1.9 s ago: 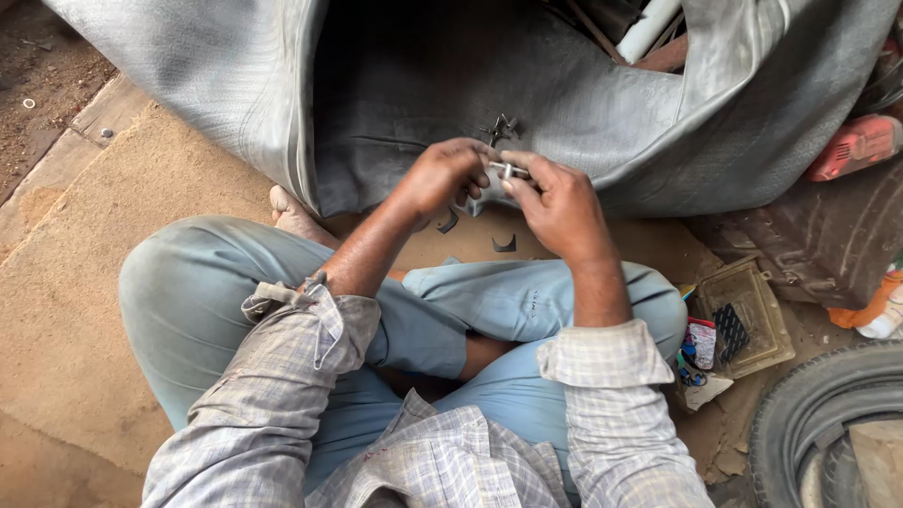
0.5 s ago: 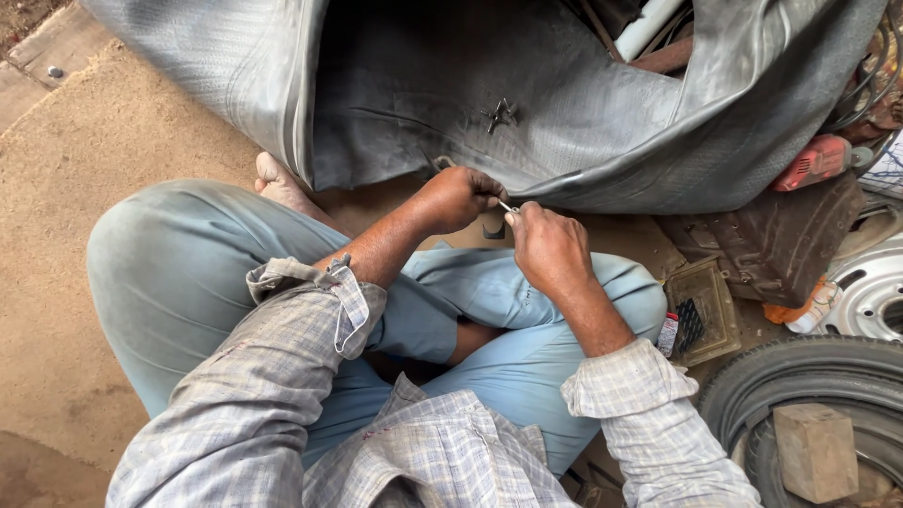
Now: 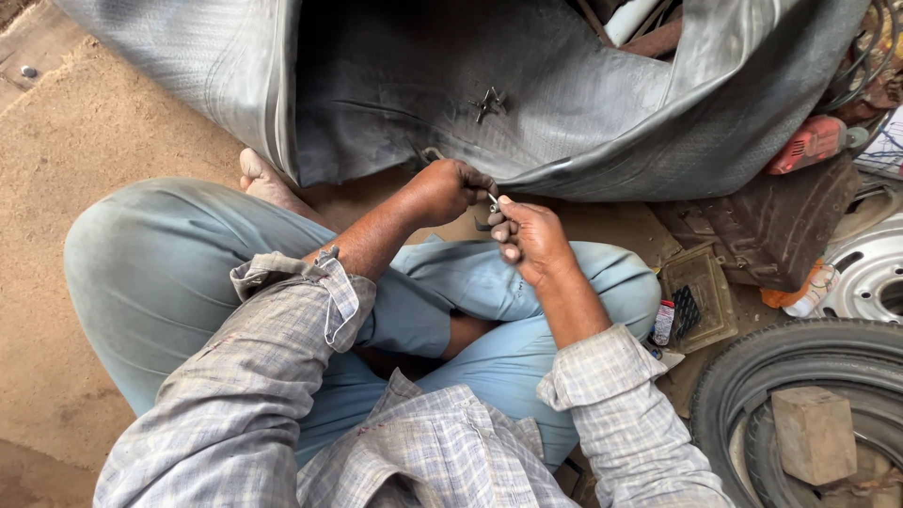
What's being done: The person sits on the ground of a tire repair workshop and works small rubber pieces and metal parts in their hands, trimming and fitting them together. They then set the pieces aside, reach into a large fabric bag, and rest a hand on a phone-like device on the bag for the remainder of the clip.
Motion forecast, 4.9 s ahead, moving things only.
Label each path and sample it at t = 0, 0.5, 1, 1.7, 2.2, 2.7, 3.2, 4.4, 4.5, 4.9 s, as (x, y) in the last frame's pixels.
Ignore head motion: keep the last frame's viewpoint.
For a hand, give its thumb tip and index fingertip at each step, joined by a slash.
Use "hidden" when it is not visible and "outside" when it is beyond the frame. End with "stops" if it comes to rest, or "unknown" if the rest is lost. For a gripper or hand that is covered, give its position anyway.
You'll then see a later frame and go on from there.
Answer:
small silver valve tool: (495, 206) (504, 201) (504, 203) (503, 197) (503, 194) (508, 192) (508, 199) (583, 202) (655, 245) (588, 224)
left hand: (487, 197)/(492, 190) (494, 191)/(498, 184) (492, 191)/(497, 185) (490, 189)/(496, 178) (490, 189)/(496, 180) (495, 190)/(496, 182) (494, 190)/(494, 177) (487, 189)/(483, 173) (490, 185)/(485, 165) (500, 146)/(496, 127)
right hand: (504, 197)/(496, 219) (524, 211)/(519, 190) (521, 207)/(522, 198) (494, 201)/(512, 192) (513, 188)/(496, 210) (510, 195)/(513, 195) (495, 206)/(505, 188) (589, 203)/(594, 203) (653, 239)/(656, 243) (732, 326)/(724, 326)

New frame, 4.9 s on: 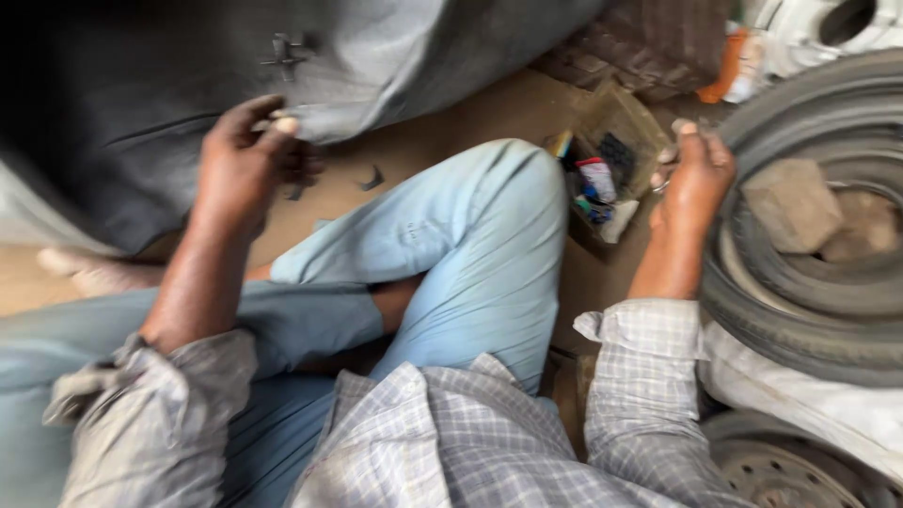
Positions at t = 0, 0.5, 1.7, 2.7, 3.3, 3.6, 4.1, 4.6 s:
small silver valve tool: (424, 138) (321, 171) (302, 153) (273, 108) (264, 109) (261, 117) stops
left hand: (283, 118)/(278, 95) (276, 126)/(315, 131) (270, 131)/(307, 132) (264, 135)/(269, 114) (268, 137)/(270, 115) (273, 133)/(277, 115) (272, 131)/(277, 113) (244, 115)/(279, 122)
right hand: (684, 127)/(675, 132) (315, 181)/(317, 169) (297, 154)/(307, 155) (278, 116)/(260, 88) (270, 107)/(262, 96) (265, 109)/(263, 98) (264, 114)/(262, 103) (254, 126)/(261, 117)

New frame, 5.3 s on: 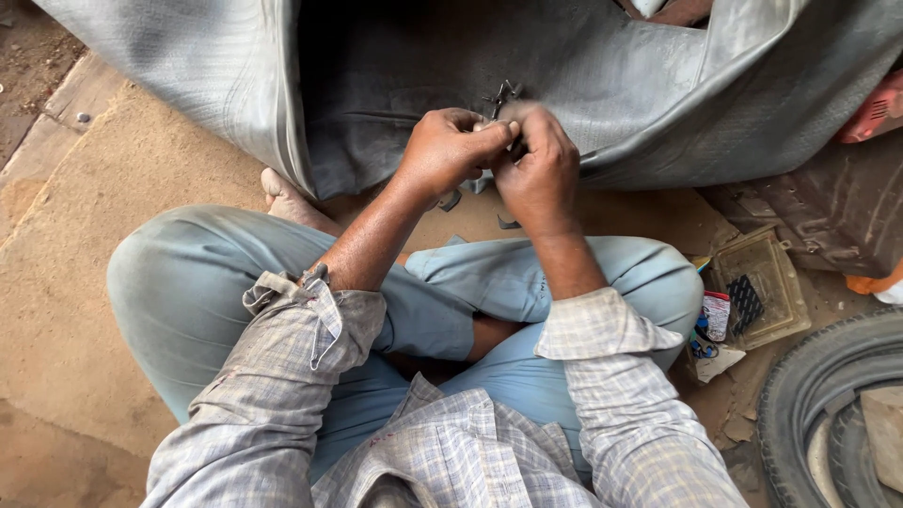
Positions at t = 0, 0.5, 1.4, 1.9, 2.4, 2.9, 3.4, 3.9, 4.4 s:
right hand: (494, 128)/(505, 121) (485, 155)/(499, 98) (497, 147)/(488, 120) (492, 136)/(507, 136) (475, 155)/(479, 112) (475, 156)/(486, 99) (480, 147)/(503, 118) (490, 148)/(486, 123) (485, 144)/(484, 120)

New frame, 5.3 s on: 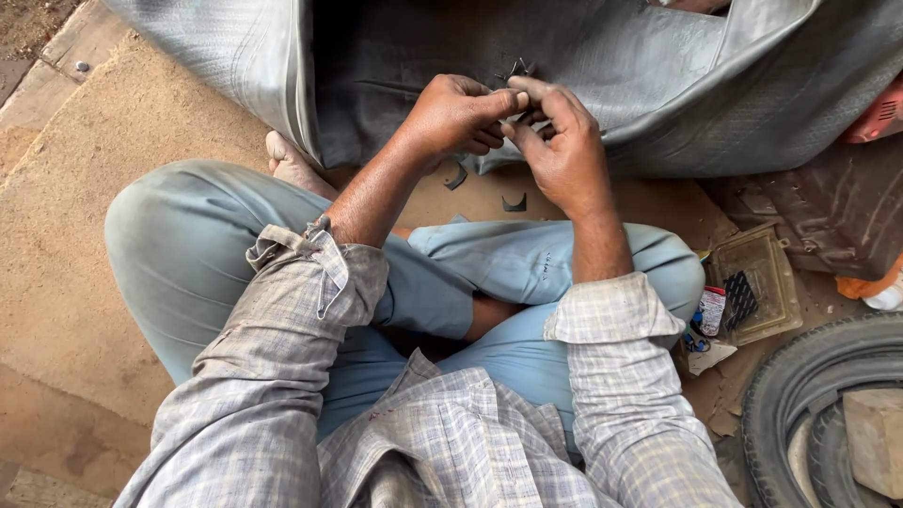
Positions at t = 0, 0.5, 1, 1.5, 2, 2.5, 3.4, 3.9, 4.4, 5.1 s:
small silver valve tool: (519, 117) (524, 119) (523, 125) (525, 129) (519, 124) (519, 138) (514, 135) (516, 141) (519, 145) (538, 130)
left hand: (519, 96)/(508, 119) (499, 116)/(510, 113) (507, 120)/(518, 114) (513, 128)/(514, 119) (510, 130)/(513, 117) (506, 132)/(513, 124) (500, 136)/(507, 128) (499, 139)/(504, 134) (497, 139)/(503, 135) (502, 130)/(505, 124)
right hand: (505, 126)/(512, 83) (522, 131)/(528, 109) (527, 119)/(526, 147) (514, 126)/(523, 152) (518, 124)/(533, 151) (511, 148)/(533, 125) (522, 126)/(542, 149) (508, 147)/(526, 135) (503, 136)/(528, 146) (534, 135)/(543, 111)

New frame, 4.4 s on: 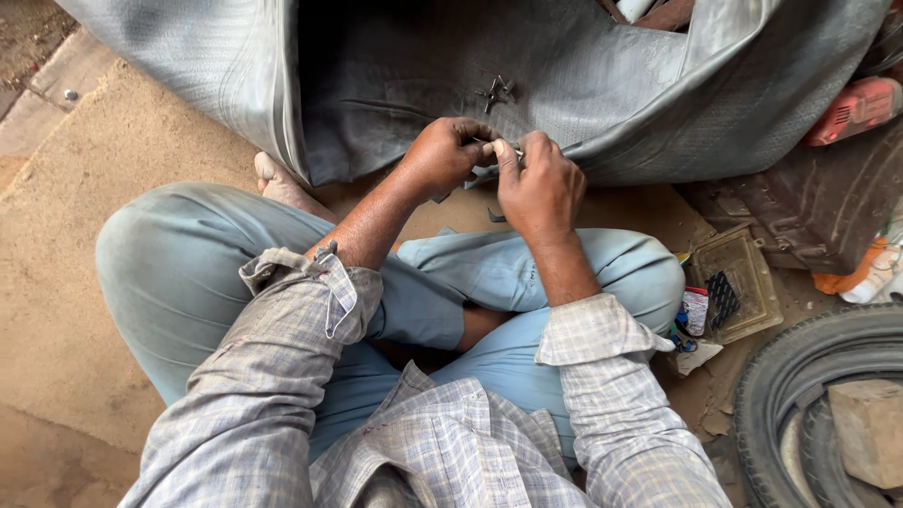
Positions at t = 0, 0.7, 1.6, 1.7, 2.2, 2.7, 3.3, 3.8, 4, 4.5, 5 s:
small silver valve tool: (514, 152) (532, 138) (509, 148) (507, 147) (507, 145) (529, 161) (656, 133) (585, 156) (541, 229) (506, 141) (490, 99)
left hand: (492, 146)/(497, 142) (496, 138)/(500, 132) (498, 145)/(497, 138) (499, 146)/(498, 139) (499, 149)/(497, 140) (487, 164)/(495, 160) (502, 171)/(493, 165) (289, 108)/(265, 93) (216, 105)/(189, 97) (261, 129)/(231, 121) (291, 116)/(266, 117)
right hand: (498, 143)/(522, 153) (528, 143)/(536, 120) (511, 153)/(513, 141) (509, 152)/(513, 140) (508, 147)/(513, 141) (533, 162)/(538, 152) (674, 125)/(669, 120) (606, 149)/(594, 139) (569, 213)/(548, 205) outside (486, 93)/(496, 82)

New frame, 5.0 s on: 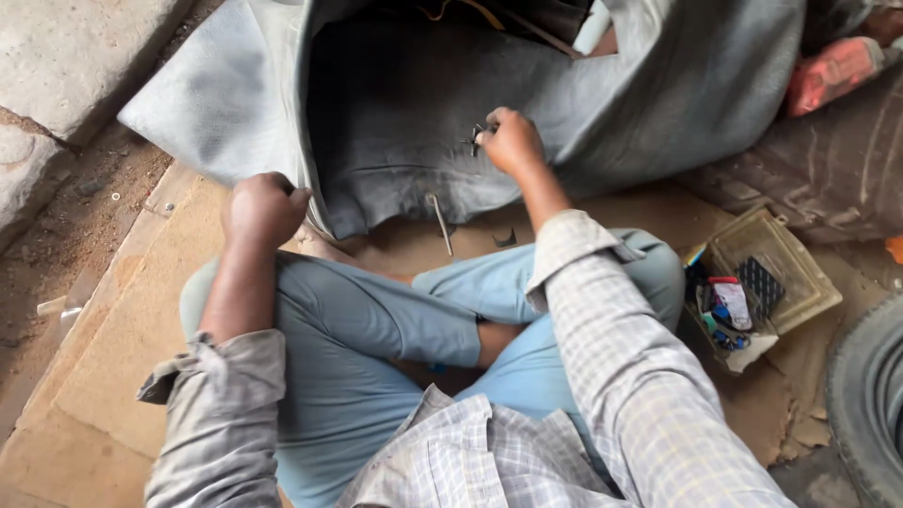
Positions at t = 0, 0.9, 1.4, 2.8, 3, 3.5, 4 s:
small silver valve tool: (483, 135) (489, 135) (781, 224) hidden hidden hidden hidden
dark cross-shaped metal tool: (480, 137) (492, 137) (779, 226) hidden hidden hidden hidden
translucent plastic box with hinged lid: (752, 288) (752, 288) (752, 288) (752, 288) (752, 288) (770, 302) (736, 293)
black patterned patch sheet: (759, 285) (759, 285) hidden (733, 294) (709, 283) hidden hidden
left hand: (310, 189)/(294, 194) (307, 194)/(288, 198) (290, 185)/(269, 193) (515, 332)/(527, 317) (512, 331)/(523, 318) (293, 173)/(272, 178) (300, 208)/(279, 207)
right hand: (477, 131)/(485, 120) (503, 119)/(487, 123) (757, 223)/(773, 208) (746, 313)/(763, 327) (814, 310)/(798, 310) (859, 345)/(840, 336) (693, 318)/(736, 289)

